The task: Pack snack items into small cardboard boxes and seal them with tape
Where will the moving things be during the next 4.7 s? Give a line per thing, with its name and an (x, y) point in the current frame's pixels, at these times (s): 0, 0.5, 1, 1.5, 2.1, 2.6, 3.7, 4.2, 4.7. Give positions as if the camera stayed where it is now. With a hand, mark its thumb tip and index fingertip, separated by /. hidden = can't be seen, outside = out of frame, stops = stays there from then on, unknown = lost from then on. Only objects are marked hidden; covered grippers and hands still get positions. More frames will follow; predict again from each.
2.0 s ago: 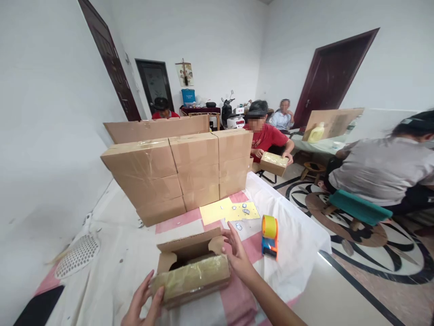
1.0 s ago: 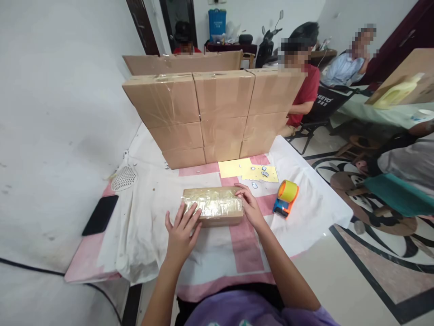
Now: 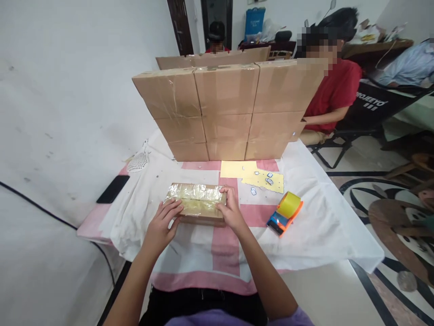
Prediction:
orange and blue tape dispenser with yellow roll: (285, 212) (285, 212) (285, 212) (285, 219) (284, 219) (284, 218) (284, 221) (284, 218) (272, 228)
left hand: (178, 218)/(184, 209) (178, 217)/(184, 209) (181, 219)/(186, 204) (199, 219)/(201, 201) stops
right hand: (219, 205)/(221, 194) (219, 206)/(220, 193) (259, 226)/(271, 211) (287, 224)/(290, 216) (285, 224)/(286, 216) stops

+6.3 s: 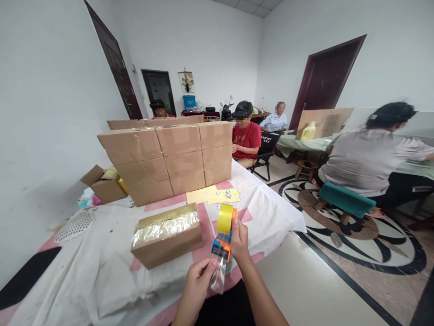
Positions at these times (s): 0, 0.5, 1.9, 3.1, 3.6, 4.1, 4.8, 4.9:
orange and blue tape dispenser with yellow roll: (224, 231) (228, 225) (218, 242) hidden (242, 215) (246, 217) (246, 233) (245, 236)
strip of clear tape: (219, 273) (221, 275) hidden (228, 251) (231, 257) (230, 258) (228, 268) (228, 269)
left hand: (218, 257)/(222, 272) (217, 273)/(221, 287) (211, 248)/(203, 204) (225, 262)/(221, 269) (228, 263)/(224, 272) (228, 270)/(223, 275) (226, 264)/(221, 276) (227, 263)/(221, 275)
right hand: (234, 219)/(231, 232) (240, 214)/(234, 227) (231, 228)/(221, 240) unknown

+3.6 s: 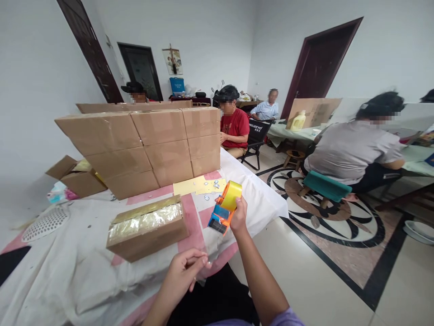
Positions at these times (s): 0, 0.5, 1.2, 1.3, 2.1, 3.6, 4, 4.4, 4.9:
orange and blue tape dispenser with yellow roll: (226, 206) (229, 209) (228, 224) (228, 227) (224, 230) (221, 236) (224, 239) (233, 239) (272, 256)
strip of clear tape: (213, 248) (211, 249) (210, 259) (209, 259) (206, 265) (201, 265) (203, 270) (211, 280) (211, 286)
left hand: (209, 255)/(207, 262) (209, 261)/(206, 265) (209, 254)/(204, 265) (209, 253)/(204, 264) (208, 256)/(201, 267) (209, 265)/(197, 274) (210, 268)/(200, 277) (208, 289)/(213, 291) (205, 290)/(208, 297)
right hand: (236, 196)/(226, 195) (242, 204)/(230, 200) (245, 215)/(231, 213) (244, 217)/(233, 214) (241, 223)/(227, 219) (240, 227)/(232, 224) (242, 229)/(235, 230) (250, 226)/(243, 230) (287, 241)/(269, 234)

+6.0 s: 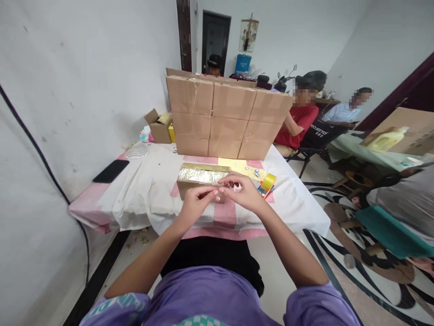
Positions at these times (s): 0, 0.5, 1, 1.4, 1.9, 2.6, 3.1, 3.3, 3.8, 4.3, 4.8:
strip of clear tape: (219, 193) (214, 190) (217, 181) (200, 170) (207, 175) (212, 174) stops
small white and blue label sticker: hidden hidden hidden hidden hidden hidden hidden hidden (244, 163) (241, 170) (245, 179)
left hand: (219, 190)/(221, 190) (212, 192)/(214, 189) (206, 193)/(205, 194) (185, 180)/(183, 173) (203, 189)/(206, 182) (206, 196)/(208, 186) (200, 194)/(206, 185) (202, 196)/(209, 187) stops
right hand: (219, 187)/(218, 186) (211, 197)/(214, 181) (228, 163)/(227, 168) (209, 160)/(214, 164) (208, 168)/(211, 169) (223, 163)/(223, 168) (242, 159)/(245, 161) (245, 165)/(248, 164) (242, 158)/(243, 161) (244, 170)/(241, 170) (245, 180)/(246, 179)

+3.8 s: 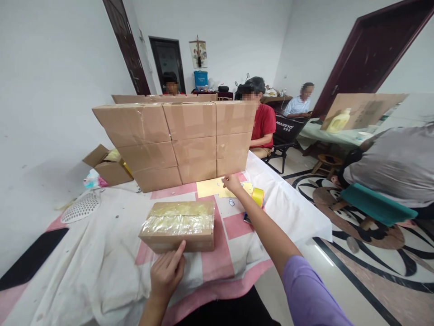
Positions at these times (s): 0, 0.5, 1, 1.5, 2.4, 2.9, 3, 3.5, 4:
small cardboard box with glossy taped flaps: (179, 225) (179, 225) (179, 225) (179, 225) (174, 227) (176, 226) (175, 226) (215, 210) (303, 188)
small white and blue label sticker: (224, 184) (222, 200) (229, 211) (227, 219) (215, 227) hidden hidden hidden hidden
left hand: (179, 253)/(183, 243) (178, 254)/(185, 241) (179, 253)/(185, 240) (150, 247)/(148, 242) (131, 239)/(148, 220) unknown
right hand: (220, 179)/(222, 181) (224, 201)/(222, 199) (229, 212)/(230, 209) (227, 221)/(226, 210) (217, 230)/(215, 227) (203, 257)/(212, 224) (202, 260)/(210, 225) (244, 250)/(263, 217) (305, 206)/(355, 197)

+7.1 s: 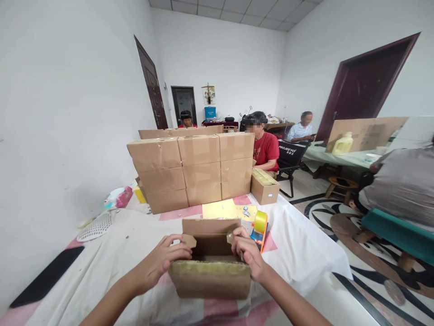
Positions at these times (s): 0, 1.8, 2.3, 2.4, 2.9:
small open cardboard box: (211, 260) hidden (203, 248) stops
left hand: (172, 261)/(193, 259) (128, 196)/(113, 196) unknown

